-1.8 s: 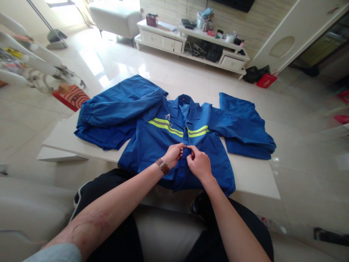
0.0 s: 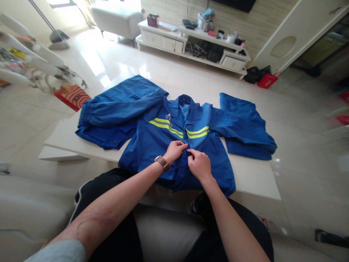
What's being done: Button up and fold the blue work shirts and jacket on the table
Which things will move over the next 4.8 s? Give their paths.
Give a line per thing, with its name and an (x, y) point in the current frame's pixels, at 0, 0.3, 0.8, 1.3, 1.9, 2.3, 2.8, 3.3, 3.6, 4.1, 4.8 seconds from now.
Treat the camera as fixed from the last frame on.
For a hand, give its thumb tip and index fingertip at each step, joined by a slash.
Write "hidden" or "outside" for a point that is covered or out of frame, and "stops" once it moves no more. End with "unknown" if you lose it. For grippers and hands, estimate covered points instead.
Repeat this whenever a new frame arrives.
blue work jacket with reflective stripes: (180, 142) (180, 142) (181, 143) (180, 140) (180, 137) (183, 136) stops
left hand: (189, 145)/(186, 149) (189, 148)/(186, 151) (177, 157)/(183, 147) (179, 147)/(182, 145) (180, 139)/(183, 138) (182, 132)/(184, 133) (186, 127)/(186, 128) (185, 128)/(186, 128) (184, 128)/(187, 128) (187, 128)/(187, 129) (184, 127)/(184, 130)
right hand: (191, 156)/(186, 150) (194, 155)/(190, 148) (192, 152)/(191, 146) (182, 145)/(179, 139) (184, 138)/(183, 137) (192, 131)/(187, 129) (192, 129)/(192, 125) (191, 131)/(189, 126) (190, 131)/(188, 126) (189, 131)/(187, 127) (186, 132)/(183, 128)

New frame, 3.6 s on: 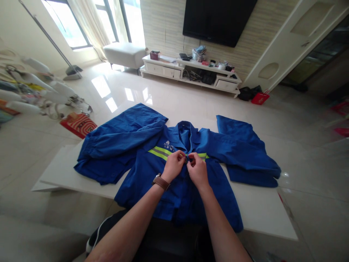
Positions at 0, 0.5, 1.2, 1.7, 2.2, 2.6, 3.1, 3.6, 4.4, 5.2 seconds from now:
right hand: (189, 162)/(187, 157) (189, 162)/(186, 158) (186, 164)/(183, 159) (185, 165)/(181, 161) (186, 164)/(184, 158) (185, 164)/(184, 159) stops

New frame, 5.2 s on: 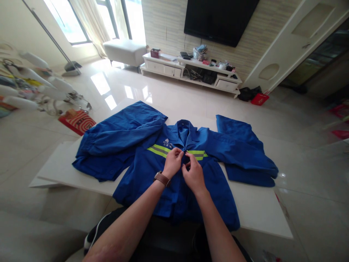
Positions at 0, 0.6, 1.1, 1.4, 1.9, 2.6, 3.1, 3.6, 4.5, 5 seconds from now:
right hand: (184, 165)/(183, 155) (183, 166)/(181, 164) (182, 166)/(180, 165) (182, 166)/(180, 166) (181, 167)/(180, 166) (181, 166)/(180, 165) (181, 167)/(180, 166) (181, 167)/(180, 167) (181, 167)/(180, 167) (183, 166)/(182, 160)

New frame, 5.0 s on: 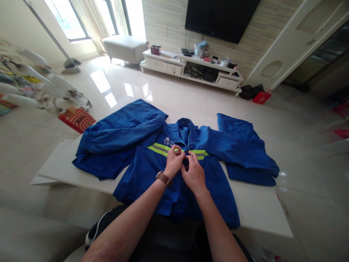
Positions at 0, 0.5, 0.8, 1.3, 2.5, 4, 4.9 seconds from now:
left hand: (186, 154)/(181, 151) (186, 154)/(181, 151) (184, 156)/(180, 150) (184, 155)/(177, 149) (182, 154)/(177, 150) (184, 153)/(177, 149) (180, 174)/(178, 168)
right hand: (183, 165)/(183, 159) (184, 165)/(182, 166) (184, 166)/(181, 166) (183, 167)/(181, 168) (182, 168)/(179, 168) (181, 168)/(179, 165) (192, 162)/(189, 158)

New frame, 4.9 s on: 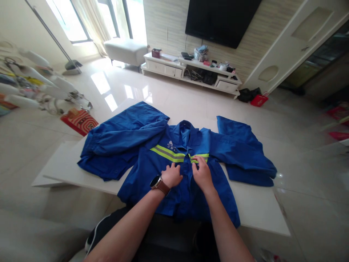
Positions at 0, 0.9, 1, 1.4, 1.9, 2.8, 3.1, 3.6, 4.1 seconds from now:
left hand: (182, 176)/(180, 170) (181, 183)/(183, 173) (181, 183)/(183, 173) (184, 184)/(188, 171) (190, 182)/(187, 170) (182, 175)/(180, 174) (186, 212)/(184, 213) (183, 208)/(184, 208) (180, 210)/(178, 212)
right hand: (194, 164)/(191, 160) (187, 114)/(190, 112) (187, 114)/(189, 112) (186, 141)/(185, 136) (186, 140)/(185, 135) outside outside stops

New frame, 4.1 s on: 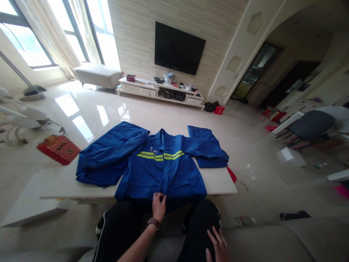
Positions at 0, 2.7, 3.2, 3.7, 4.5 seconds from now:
left hand: (166, 194)/(165, 197) (121, 155)/(120, 155) (93, 145)/(98, 145) (121, 146)/(116, 144) (140, 153)/(135, 149)

